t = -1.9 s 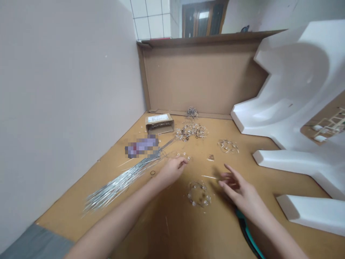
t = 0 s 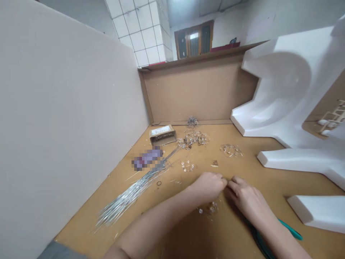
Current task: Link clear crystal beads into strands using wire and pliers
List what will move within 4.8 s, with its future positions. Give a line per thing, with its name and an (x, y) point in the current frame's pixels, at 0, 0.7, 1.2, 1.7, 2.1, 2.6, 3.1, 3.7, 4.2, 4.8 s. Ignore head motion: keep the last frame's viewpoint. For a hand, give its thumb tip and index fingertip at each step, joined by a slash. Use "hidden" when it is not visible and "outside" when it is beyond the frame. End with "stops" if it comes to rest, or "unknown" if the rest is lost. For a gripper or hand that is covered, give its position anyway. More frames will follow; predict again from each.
teal-handled needle-nose pliers: (263, 241) (263, 241) (263, 241) (263, 241) (263, 241) (263, 241) (263, 241) (264, 196) (259, 191) (267, 197)
short silver wire piece: hidden (228, 185) (230, 184) (222, 190) (226, 182) (229, 182) (229, 181) (225, 176) (227, 180) (233, 184)
left hand: (221, 188)/(221, 188) (230, 184)/(225, 185) (229, 184)/(225, 185) (224, 184)/(223, 185) (228, 188)/(222, 188) (229, 184)/(224, 184) (229, 182)/(223, 183) (222, 174)/(220, 177) (223, 176)/(220, 179) (230, 180)/(226, 184)
right hand: (229, 188)/(231, 194) (230, 185)/(229, 184) (231, 185)/(235, 186) (227, 186)/(231, 185) (224, 185)/(227, 185) (226, 187)/(230, 186) (255, 228)/(247, 199) (274, 204)/(271, 192) (278, 190)/(266, 177) (300, 209)/(287, 209)

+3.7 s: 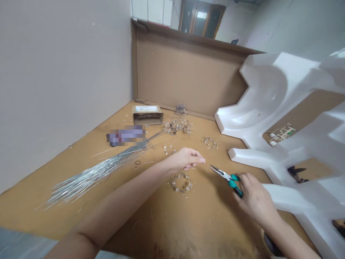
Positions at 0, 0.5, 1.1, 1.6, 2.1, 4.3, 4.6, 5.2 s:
teal-handled needle-nose pliers: (233, 181) (235, 177) (239, 182) (246, 180) (237, 184) hidden (232, 189) (216, 196)
short silver wire piece: (205, 163) (205, 167) (209, 171) (204, 174) (203, 176) hidden (203, 169) (203, 173)
left hand: (207, 161)/(203, 164) (208, 162)/(203, 165) (212, 166)/(207, 169) (208, 171)/(197, 174) (211, 172)/(197, 174) (207, 177)/(200, 181) (202, 169)/(193, 172) (203, 174)/(195, 176)
right hand: (234, 187)/(234, 178) (243, 177)/(237, 167) (254, 191)/(246, 191) (260, 185)/(248, 178) (254, 181)/(238, 171) unknown

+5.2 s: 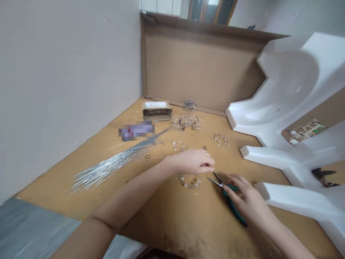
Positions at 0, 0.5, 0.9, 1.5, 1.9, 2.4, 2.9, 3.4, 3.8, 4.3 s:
crystal bead and wire loop: (190, 181) (190, 181) (194, 180) (192, 193) (192, 189) (193, 188) (193, 190) (190, 190) (189, 191) (186, 191)
teal-handled needle-nose pliers: (229, 194) (233, 185) stops
short silver wire piece: (213, 169) (211, 170) (205, 168) (197, 183) (197, 179) (197, 180) (199, 179) (201, 176) hidden hidden
left hand: (214, 171)/(205, 172) (206, 169)/(202, 166) (195, 179)/(197, 172) (193, 179)/(196, 179) (195, 182)/(194, 178) (191, 178)/(196, 180) (196, 181)/(197, 179) (198, 174)/(194, 179) stops
right hand: (224, 186)/(222, 177) (214, 169)/(212, 174) (207, 167)/(205, 169) (200, 186)/(200, 189) (200, 182)/(200, 184) (201, 181)/(201, 183) (200, 180)/(201, 183) (205, 177)/(204, 179) (204, 183)/(201, 187) (200, 183)/(195, 185)

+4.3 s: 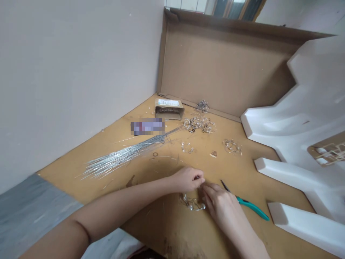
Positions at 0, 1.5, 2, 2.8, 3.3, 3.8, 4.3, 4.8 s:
crystal bead and wire loop: (194, 199) (194, 200) (195, 199) (195, 200) (199, 198) (200, 190) (206, 196) (205, 197)
left hand: (204, 181)/(200, 186) (205, 180)/(199, 185) (206, 181)/(200, 187) (206, 181)/(200, 186) (208, 187)/(209, 185) (205, 176)/(201, 178) (206, 176)/(204, 181) (208, 180)/(209, 184)
right hand: (207, 191)/(201, 192) (211, 193)/(208, 197) (216, 192)/(212, 198) (210, 194)/(208, 202) (213, 187)/(211, 191) (208, 191)/(211, 190) (216, 190)/(214, 187) (215, 191)/(211, 190)

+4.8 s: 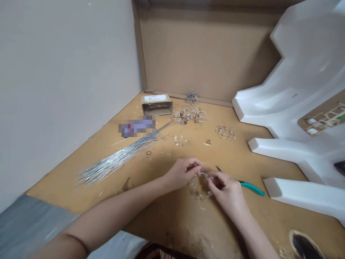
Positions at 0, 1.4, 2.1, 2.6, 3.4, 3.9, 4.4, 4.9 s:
crystal bead and wire loop: (200, 186) (202, 194) (200, 197) (199, 195) (199, 188) (200, 189) (200, 187) (199, 185)
teal-handled needle-nose pliers: (244, 185) (244, 185) (244, 185) (244, 185) (231, 187) (235, 189) (258, 175) (241, 187)
left hand: (201, 169)/(203, 172) (202, 178)/(203, 183) (201, 182)/(199, 185) (201, 177)/(202, 180) (202, 171)/(202, 175) (203, 171)/(205, 175) (201, 169)/(203, 173) (201, 170)/(202, 176)
right hand: (209, 178)/(207, 178) (208, 180)/(208, 184) (209, 182)/(207, 186) (209, 183)/(204, 182) (229, 188)/(233, 173) (249, 205)/(238, 184) (270, 183)/(247, 175) (263, 200)/(251, 185)

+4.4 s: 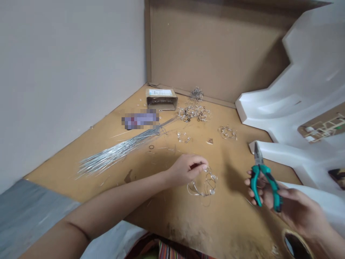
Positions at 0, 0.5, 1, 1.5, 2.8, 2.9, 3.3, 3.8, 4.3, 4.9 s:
crystal bead and wire loop: (203, 183) (202, 181) (202, 183) (205, 185) (203, 184) (202, 184) (204, 181) (204, 178) (206, 170) (204, 177)
teal-handled needle-nose pliers: (261, 175) (244, 185) (240, 186) (242, 188) (234, 189) (233, 189) (231, 189) (234, 189) (233, 189) (230, 187)
left hand: (206, 166)/(207, 170) (205, 167)/(205, 173) (206, 169)/(205, 174) (206, 171)/(207, 174) (208, 171)/(207, 172) (208, 171)/(208, 172) (209, 174)/(210, 175) (209, 170)/(209, 168) (206, 167)/(209, 163) (204, 168)/(203, 165)
right hand: (270, 183)/(248, 174) (263, 199)/(252, 184) (268, 203)/(249, 186) (271, 205)/(249, 188) (261, 202)/(243, 186) (262, 203)/(242, 186) (260, 202)/(241, 188) (249, 198)/(241, 189) (240, 196)/(234, 187) (237, 194)/(236, 185)

